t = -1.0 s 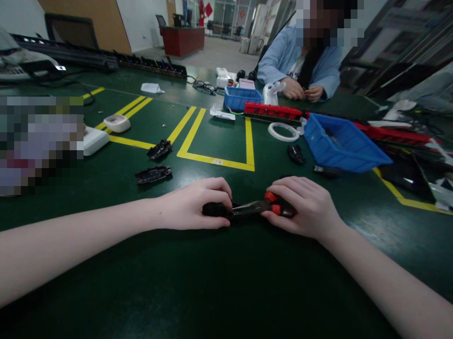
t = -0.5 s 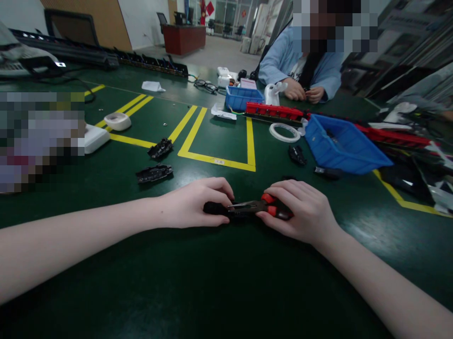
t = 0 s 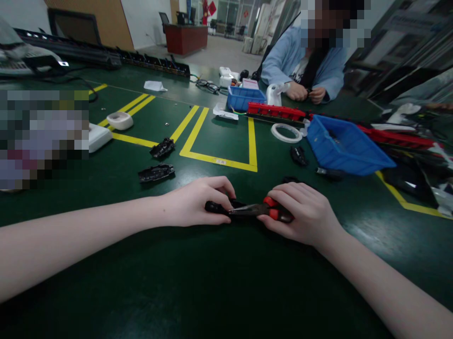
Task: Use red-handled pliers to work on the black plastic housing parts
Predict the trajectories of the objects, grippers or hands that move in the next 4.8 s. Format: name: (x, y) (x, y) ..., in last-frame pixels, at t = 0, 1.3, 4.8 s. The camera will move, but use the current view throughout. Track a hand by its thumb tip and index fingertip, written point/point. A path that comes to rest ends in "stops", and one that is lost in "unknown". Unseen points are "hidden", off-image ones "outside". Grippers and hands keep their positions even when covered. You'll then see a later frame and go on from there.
red-handled needle-nose pliers: (263, 209) (265, 208) (263, 195)
left hand: (228, 220)/(231, 218) (227, 217)/(239, 200) unknown
right hand: (260, 214)/(267, 200) (264, 212)/(270, 202) (263, 203)/(271, 191)

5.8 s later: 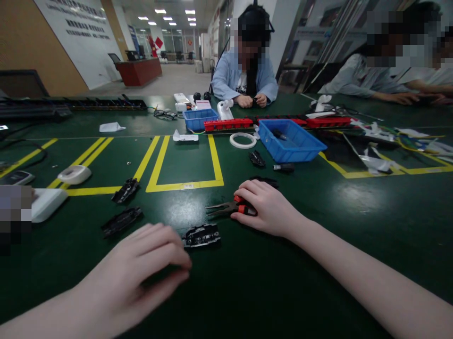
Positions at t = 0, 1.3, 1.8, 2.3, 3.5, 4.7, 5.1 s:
red-handled needle-nose pliers: (233, 207) (227, 224) stops
black plastic housing part: (201, 236) (191, 234) (190, 233) (190, 233) (190, 229) stops
right hand: (232, 216)/(235, 200) (232, 232)/(229, 209) (230, 232)/(229, 211) (230, 231)/(229, 211) (230, 233)/(228, 215) (232, 232)/(230, 215) (228, 235)/(228, 218)

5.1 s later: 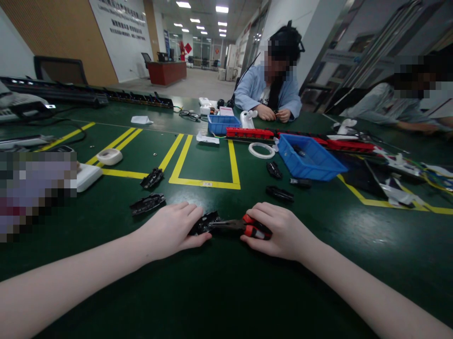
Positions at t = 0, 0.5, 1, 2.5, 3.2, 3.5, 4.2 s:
left hand: (208, 233)/(197, 223) (208, 232)/(197, 224) (208, 233)/(196, 224) (207, 233)/(197, 224) (209, 235)/(198, 224) (208, 236)/(198, 225) (207, 245)/(201, 225)

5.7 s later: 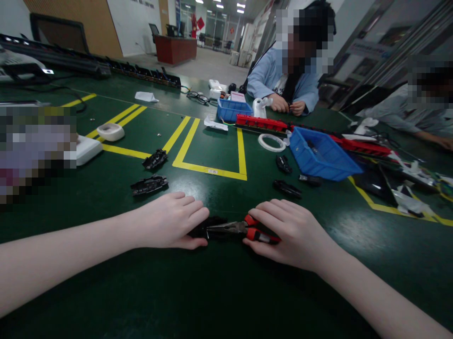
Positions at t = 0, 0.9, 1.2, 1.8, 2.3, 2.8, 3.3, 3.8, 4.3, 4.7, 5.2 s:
red-handled needle-nose pliers: (243, 228) (242, 227) (242, 226) (244, 221) (249, 222) (246, 221) (244, 223) (249, 221) (248, 222) (252, 227) (253, 240)
black plastic housing part: (209, 227) (214, 224) (215, 221) (214, 217) (215, 217) (214, 216) (212, 216) (207, 217) (208, 220) (209, 227) (212, 243)
left hand: (205, 238)/(198, 221) (205, 232)/(208, 228) (205, 230)/(205, 228) (204, 222)/(209, 219) (203, 213)/(208, 217) (203, 217)/(212, 213) (203, 220)/(213, 216) (207, 230)/(217, 198) (207, 228)/(220, 209) (208, 239)/(217, 216) (201, 262)/(183, 240)
right hand: (248, 236)/(249, 218) (246, 237)/(246, 218) (247, 236)/(246, 216) (247, 230)/(248, 210) (250, 230)/(253, 206) (245, 233)/(250, 206) (243, 237)/(249, 212) (249, 231)/(251, 213) (249, 231)/(249, 214) (253, 234)/(250, 214) (253, 246)/(248, 222)

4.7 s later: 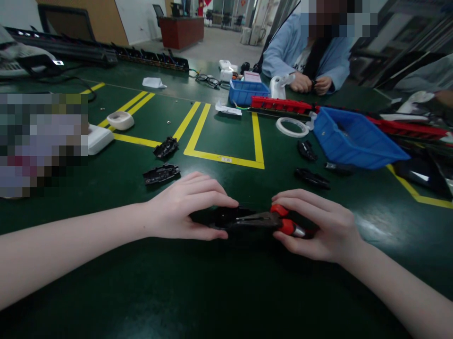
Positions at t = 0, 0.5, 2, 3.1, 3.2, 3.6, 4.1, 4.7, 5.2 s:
red-handled needle-nose pliers: (275, 221) (277, 235) (270, 236) (273, 233) (275, 232) (274, 232) (274, 228) (270, 227) (265, 227)
black plastic housing part: (226, 219) (231, 238) (227, 240) (226, 239) (226, 237) (223, 233) (221, 231) (222, 226) (222, 226)
left hand: (225, 233)/(235, 209) (220, 257)/(199, 234) (219, 267)/(205, 236) (225, 253)/(214, 231) (223, 250)/(215, 229) (224, 244)/(238, 219) (222, 243)/(236, 218) (222, 234)/(239, 216) (221, 229)/(246, 217)
right hand: (275, 228)/(273, 207) (276, 242)/(272, 215) (271, 242)/(269, 221) (275, 236)/(273, 216) (276, 237)/(274, 216) (276, 236)/(274, 216) (277, 234)/(273, 215) (272, 235)/(271, 215) (270, 236)/(268, 216)

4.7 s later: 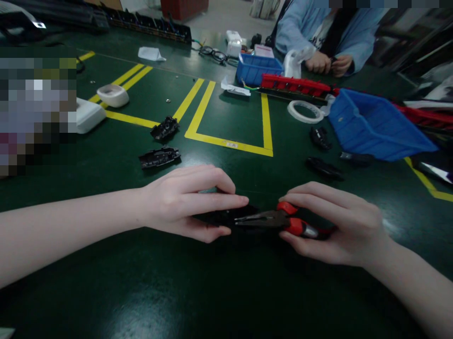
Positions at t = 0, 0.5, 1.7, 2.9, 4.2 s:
red-handled needle-nose pliers: (281, 219) (274, 219) (275, 223) (278, 215) (286, 211)
black plastic housing part: (228, 218) (227, 216) (238, 214) (227, 210) (225, 208)
right hand: (282, 228)/(283, 206) (278, 228)/(277, 207) (280, 234)/(277, 215) (285, 223)/(282, 208) (288, 223)/(286, 204)

